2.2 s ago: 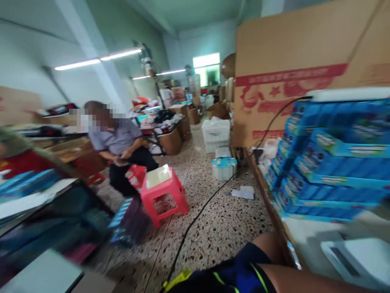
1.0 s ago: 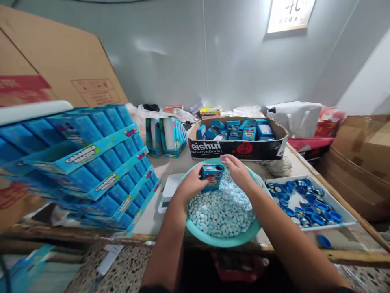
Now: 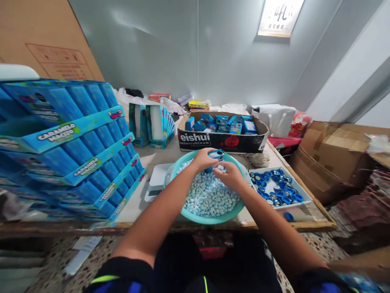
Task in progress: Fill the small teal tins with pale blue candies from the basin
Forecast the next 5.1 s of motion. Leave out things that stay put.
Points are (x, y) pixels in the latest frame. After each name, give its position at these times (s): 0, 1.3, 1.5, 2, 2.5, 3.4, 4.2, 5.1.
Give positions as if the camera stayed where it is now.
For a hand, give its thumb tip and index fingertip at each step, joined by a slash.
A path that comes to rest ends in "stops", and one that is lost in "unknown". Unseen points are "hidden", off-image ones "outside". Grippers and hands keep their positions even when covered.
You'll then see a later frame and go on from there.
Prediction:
small teal tin: (214, 158) (210, 164) (211, 165) (210, 165) (210, 164) (210, 164) (211, 164) (154, 159)
left hand: (219, 161)/(220, 151) (214, 169)/(217, 164) (215, 170)/(217, 165) (213, 167)/(214, 162) (213, 167)/(213, 162) (213, 168)/(212, 162) (213, 168)/(214, 162) (158, 159)/(148, 151)
right hand: (213, 170)/(213, 173) (218, 146)/(218, 148) (216, 144)/(217, 150) (214, 147)/(210, 158) (219, 146)/(210, 152) (216, 151)/(215, 153) (216, 155)/(214, 154) (201, 184)/(204, 182)

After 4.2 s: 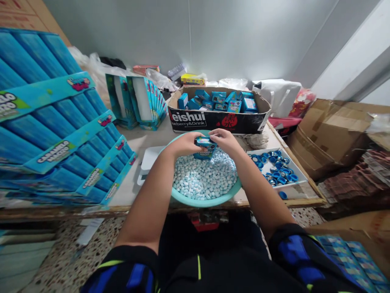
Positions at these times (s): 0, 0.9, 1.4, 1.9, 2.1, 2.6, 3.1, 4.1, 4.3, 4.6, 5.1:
small teal tin: (204, 147) (137, 143) (138, 155) (138, 155) (138, 155) (138, 155) (138, 155) (144, 153) (159, 135) (199, 141) (198, 142)
left hand: (207, 151)/(208, 145) (145, 143)/(133, 134) (134, 154)/(136, 150) (145, 166)/(149, 163) (144, 167)/(150, 166) (136, 180)/(133, 170) (110, 167)/(97, 156) (149, 150)/(134, 140) (171, 140)/(159, 124) (206, 147)/(201, 134) (205, 150)/(198, 133)
right hand: (210, 137)/(208, 136) (194, 168)/(198, 166) (203, 183)/(200, 170) (204, 161)/(206, 163) (205, 159)/(209, 162) (197, 160)/(205, 168) (185, 161)/(184, 159) (199, 175)/(201, 160) (201, 179)/(200, 157) (204, 175)/(207, 161) (211, 143)/(211, 144)

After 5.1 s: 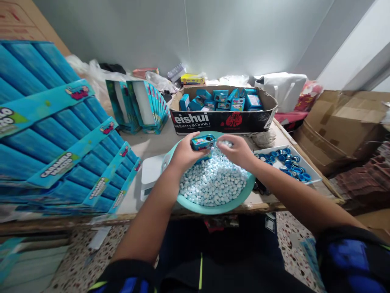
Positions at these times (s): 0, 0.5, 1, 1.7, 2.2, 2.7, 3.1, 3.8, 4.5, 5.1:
small teal tin: (203, 144) (204, 147) (208, 146) (207, 148) (203, 147) (204, 148) (203, 148) (168, 135) (150, 163) (150, 163)
handful of pale blue candies: (226, 145) (215, 129) (216, 131) (222, 138) hidden hidden hidden hidden hidden hidden
left hand: (210, 152)/(202, 135) (211, 153)/(207, 141) (211, 151)/(209, 143) (210, 150)/(210, 144) (210, 151)/(208, 138) (210, 153)/(209, 139) (211, 152)/(209, 139) (172, 137)/(164, 127) (107, 165)/(93, 157) (136, 208)/(132, 206)
right hand: (217, 145)/(216, 146) (213, 110)/(213, 119) (215, 115)/(215, 123) (220, 119)/(222, 133) (212, 140)/(214, 138) (214, 149)/(209, 149) (212, 151)/(206, 147) (214, 156)/(211, 150) (211, 170)/(213, 170) (214, 161)/(216, 161)

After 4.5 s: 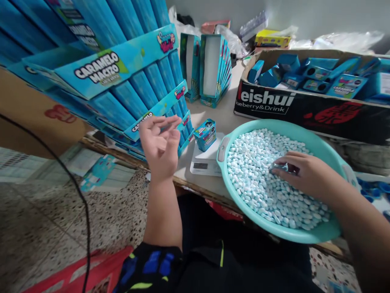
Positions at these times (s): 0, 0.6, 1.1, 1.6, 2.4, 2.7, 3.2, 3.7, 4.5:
small teal tin: (205, 135) (205, 135) (205, 135) (238, 123) (205, 130) (207, 134) (208, 135) (208, 135) (217, 126)
left hand: (178, 128)/(166, 116) (184, 170)/(181, 168) (203, 149)/(181, 132) (230, 138)/(247, 128) (206, 140)/(193, 128) (206, 143)/(195, 128) (187, 134)/(190, 127) (202, 142)/(191, 123) (216, 137)/(234, 132)
right hand: (273, 168)/(272, 167) (285, 160)/(284, 159) (245, 143)/(240, 142) (263, 107)/(252, 119) (254, 133)/(247, 136) (251, 146)/(246, 139) (256, 147)/(257, 145) (257, 146)/(260, 148) (251, 146)/(251, 141)

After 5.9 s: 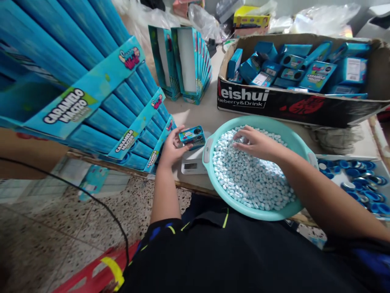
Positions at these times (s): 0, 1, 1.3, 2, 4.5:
left hand: (193, 146)/(184, 127) (179, 138)/(164, 122) (211, 136)/(199, 120) unknown
right hand: (233, 145)/(233, 142) (237, 147)/(238, 148) (240, 145)/(236, 147) (235, 150)/(231, 147) (314, 109)/(315, 46)

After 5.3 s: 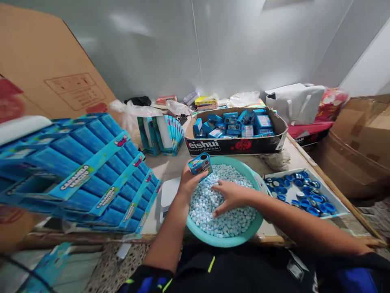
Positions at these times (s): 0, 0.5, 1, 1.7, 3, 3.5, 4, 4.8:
small teal tin: (200, 166) (207, 171) (211, 177) (215, 179) (215, 181) (218, 181) (217, 181) (215, 177)
handful of pale blue candies: hidden (215, 201) (223, 162) (224, 164) hidden hidden hidden hidden
left hand: (210, 171)/(201, 163) (214, 179)/(208, 166) (219, 183)/(215, 172) (221, 183)/(219, 171) (222, 187)/(220, 173) (223, 189)/(222, 176) (222, 188)/(219, 177) (222, 184)/(219, 172)
right hand: (213, 220)/(210, 191) (214, 214)/(208, 199) (213, 170)/(217, 168) (216, 159)/(223, 161) (214, 161)/(218, 176) (219, 161)/(221, 174) (224, 159)/(219, 151) (221, 172)/(221, 157)

